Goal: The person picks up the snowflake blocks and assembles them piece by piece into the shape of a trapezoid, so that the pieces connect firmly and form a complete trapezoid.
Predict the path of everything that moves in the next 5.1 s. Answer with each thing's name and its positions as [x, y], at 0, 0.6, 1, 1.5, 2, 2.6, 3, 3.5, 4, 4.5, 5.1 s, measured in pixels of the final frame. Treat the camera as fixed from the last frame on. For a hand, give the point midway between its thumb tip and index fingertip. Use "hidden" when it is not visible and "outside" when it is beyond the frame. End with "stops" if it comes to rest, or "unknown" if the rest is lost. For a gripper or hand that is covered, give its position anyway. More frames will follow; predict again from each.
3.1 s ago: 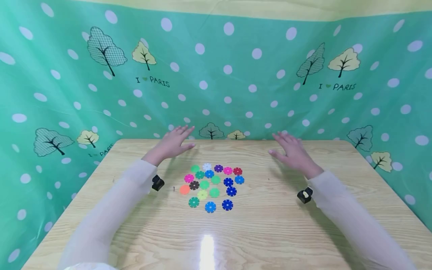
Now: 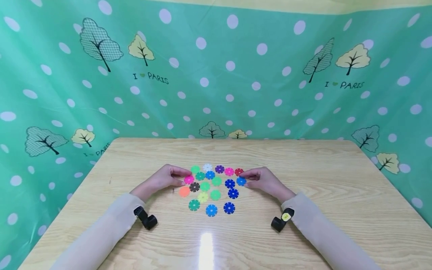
pink snowflake block: [189, 180] [189, 180] [189, 180] [189, 181] [188, 182] [187, 181] [187, 176] [191, 172] [213, 171] [230, 170] [233, 171]
blue snowflake block: [242, 181] [242, 183] [241, 184] [242, 185] [242, 185] [245, 180] [249, 175] [252, 170] [250, 168] [246, 167] [243, 169]
left hand: [185, 180] [184, 180] [184, 180] [184, 181] [185, 181] [185, 182] [184, 179] [189, 174] [212, 173] [228, 172] [233, 172]
right hand: [240, 182] [240, 183] [242, 185] [239, 185] [239, 186] [243, 180] [249, 175] [252, 170] [250, 170] [245, 167] [243, 170]

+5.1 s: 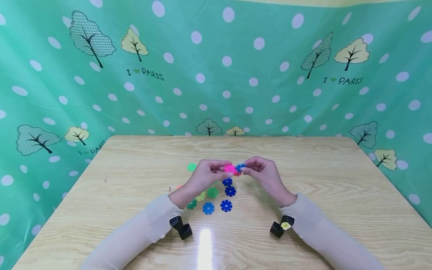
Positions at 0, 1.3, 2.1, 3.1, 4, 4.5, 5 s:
blue snowflake block: [240, 167] [242, 169] [243, 171] [245, 166] [245, 163] stops
left hand: [229, 170] [232, 170] [234, 170] [189, 162] [189, 168] [187, 167] [194, 162]

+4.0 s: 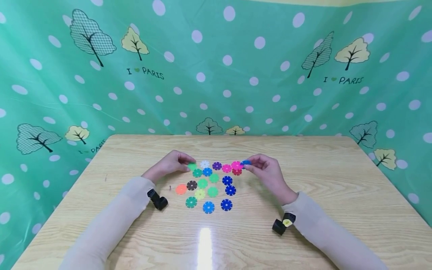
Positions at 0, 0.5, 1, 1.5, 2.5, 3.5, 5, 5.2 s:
light green snowflake block: [192, 167] [190, 165] [199, 162] [221, 163] [228, 165] [232, 166] stops
left hand: [189, 167] [187, 167] [195, 162] [217, 163] [223, 166] [229, 169] [179, 184] [178, 186]
right hand: [244, 165] [243, 164] [243, 163] [242, 165] [237, 165] [235, 170] stops

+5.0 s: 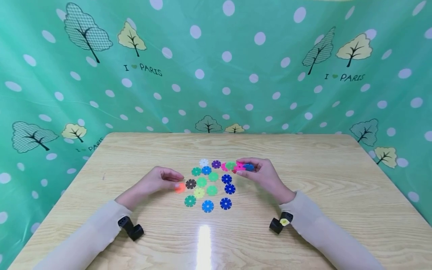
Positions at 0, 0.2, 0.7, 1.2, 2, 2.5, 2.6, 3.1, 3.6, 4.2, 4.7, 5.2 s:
blue snowflake block: [249, 167] [249, 167] [249, 168] [250, 167] [251, 165] [252, 164] [253, 164] [253, 164] [256, 167] stops
light green snowflake block: [231, 166] [231, 166] [230, 166] [231, 165] [233, 164] [233, 162] [234, 162] [234, 162] [239, 164] stops
orange snowflake block: [180, 187] [180, 188] [180, 188] [176, 185] [202, 171] [221, 165] [223, 163] [225, 161] [229, 164] stops
left hand: [178, 183] [177, 185] [178, 188] [175, 187] [200, 169] [219, 161] [220, 160] [223, 159] [228, 161] [232, 163] [226, 162] [198, 168]

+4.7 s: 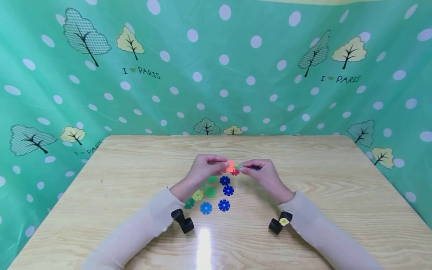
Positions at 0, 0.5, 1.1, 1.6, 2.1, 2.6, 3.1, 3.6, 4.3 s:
brown snowflake block: [189, 185] [189, 185] [189, 185] [189, 186] [187, 187] [186, 186] [206, 171] [220, 163] [225, 163]
left hand: [224, 164] [196, 169] [186, 184] [186, 187] [185, 188] [182, 187] [200, 172] [216, 163] [221, 163]

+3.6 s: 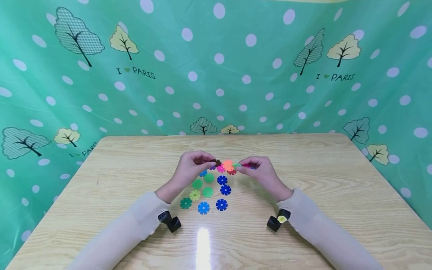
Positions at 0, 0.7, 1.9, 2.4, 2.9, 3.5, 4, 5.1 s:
pink snowflake block: hidden hidden hidden [250, 179] [253, 185] [252, 187] stops
blue snowflake block: hidden hidden hidden [256, 182] [259, 189] [258, 192] [256, 194] [256, 195]
light green snowflake block: [237, 165] [238, 164] [239, 165] [241, 177] [245, 183] stops
orange snowflake block: [228, 165] [229, 164] [231, 166] [233, 173] [237, 177] [238, 175] [239, 174] [241, 172]
brown snowflake block: [217, 163] [222, 162] [224, 164] [228, 170] [232, 173] [232, 171] [233, 169] [236, 166]
left hand: [212, 163] [218, 163] [219, 164] [222, 168] [227, 171] [191, 191] [181, 204] [180, 206]

